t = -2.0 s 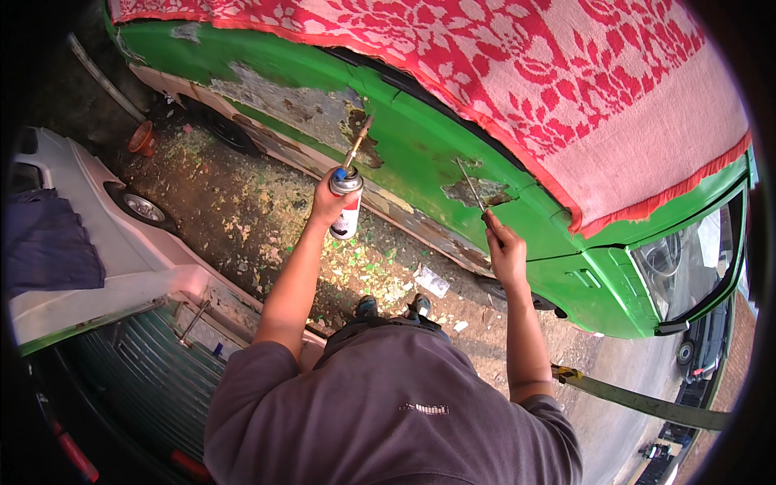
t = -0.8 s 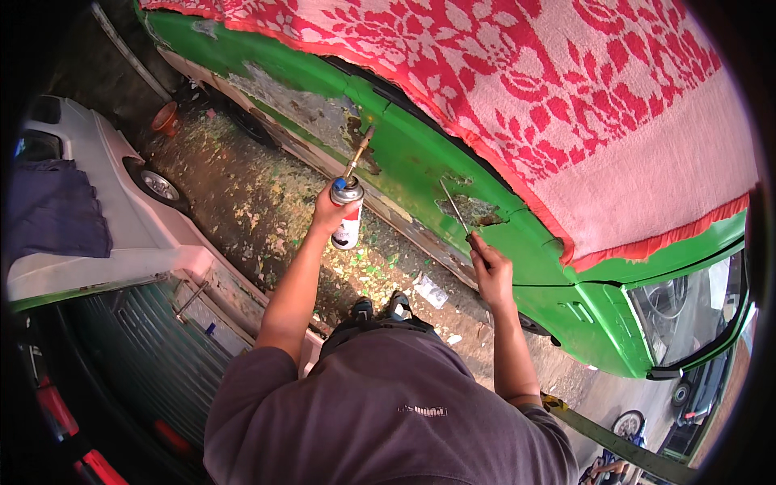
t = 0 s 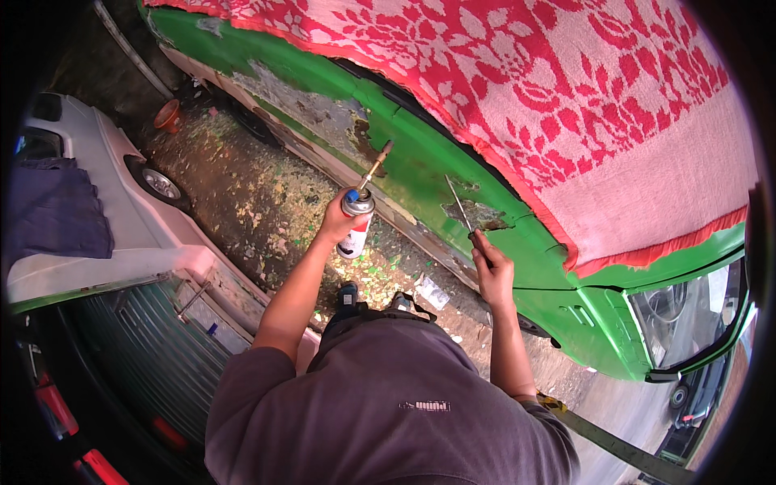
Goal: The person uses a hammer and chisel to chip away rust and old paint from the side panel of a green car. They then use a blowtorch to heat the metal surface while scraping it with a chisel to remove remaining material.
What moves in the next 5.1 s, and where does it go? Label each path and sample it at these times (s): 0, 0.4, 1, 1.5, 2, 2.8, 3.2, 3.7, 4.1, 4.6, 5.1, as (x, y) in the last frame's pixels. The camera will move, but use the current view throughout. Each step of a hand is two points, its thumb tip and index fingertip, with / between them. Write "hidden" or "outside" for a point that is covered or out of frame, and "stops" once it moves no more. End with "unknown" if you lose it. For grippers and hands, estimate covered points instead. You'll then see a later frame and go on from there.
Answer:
long chisel with dark handle: (468, 222) (463, 224) (460, 227) (458, 228) (455, 227) (452, 225) (452, 226) (455, 232) (458, 238) (459, 239) (464, 241)
left hand: (369, 217)/(364, 194) (359, 209)/(354, 189) (356, 208)/(352, 189) (356, 209)/(351, 192) (354, 209)/(352, 190) (353, 214)/(350, 197) (354, 216)/(351, 196) (362, 216)/(361, 193) (362, 217)/(361, 194) (360, 216)/(358, 193) (368, 215)/(366, 190)
right hand: (475, 252)/(477, 231) (469, 257)/(473, 236) (465, 261)/(470, 240) (464, 262)/(468, 242) (459, 261)/(464, 241) stops

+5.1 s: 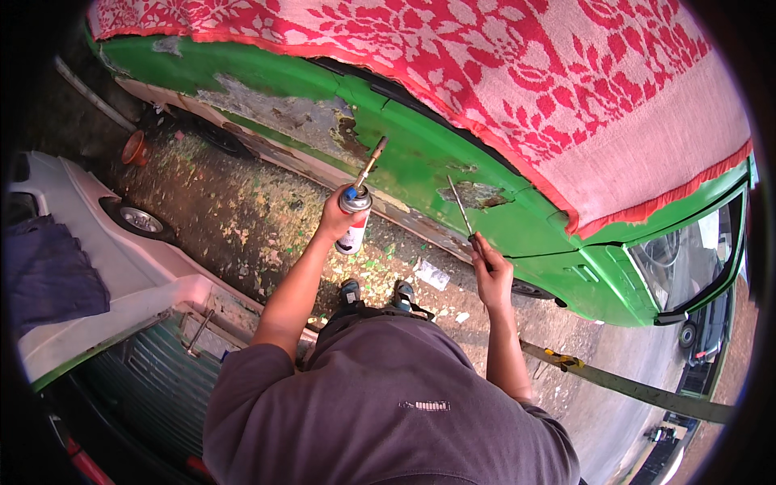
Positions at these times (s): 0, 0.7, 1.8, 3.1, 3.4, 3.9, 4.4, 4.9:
blowtorch with white gas canister: (354, 207) (347, 198) (365, 206) (371, 212) (379, 217) (366, 208) (377, 215) (375, 213)
long chisel with dark handle: (468, 222) (474, 225) (484, 232) stops
left hand: (367, 212)/(359, 188) (358, 202)/(351, 182) (376, 209)/(368, 190) (384, 217)/(377, 197) (392, 222)/(385, 199) (378, 213)/(371, 194) (391, 220)/(383, 196) (388, 216)/(380, 195)
right hand: (474, 255)/(478, 233) (480, 257)/(483, 235) (491, 263)/(495, 242) stops

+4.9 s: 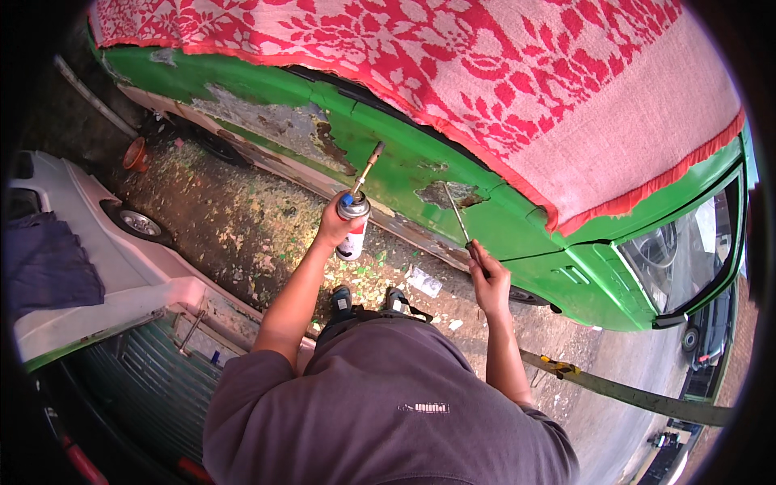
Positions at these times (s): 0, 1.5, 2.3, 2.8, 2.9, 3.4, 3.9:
left hand: (365, 218)/(358, 198) (378, 228)/(371, 203) (374, 225)/(368, 201) (372, 223)/(365, 199) (368, 221)/(360, 199) (366, 223)/(359, 200) (357, 225)/(351, 203)

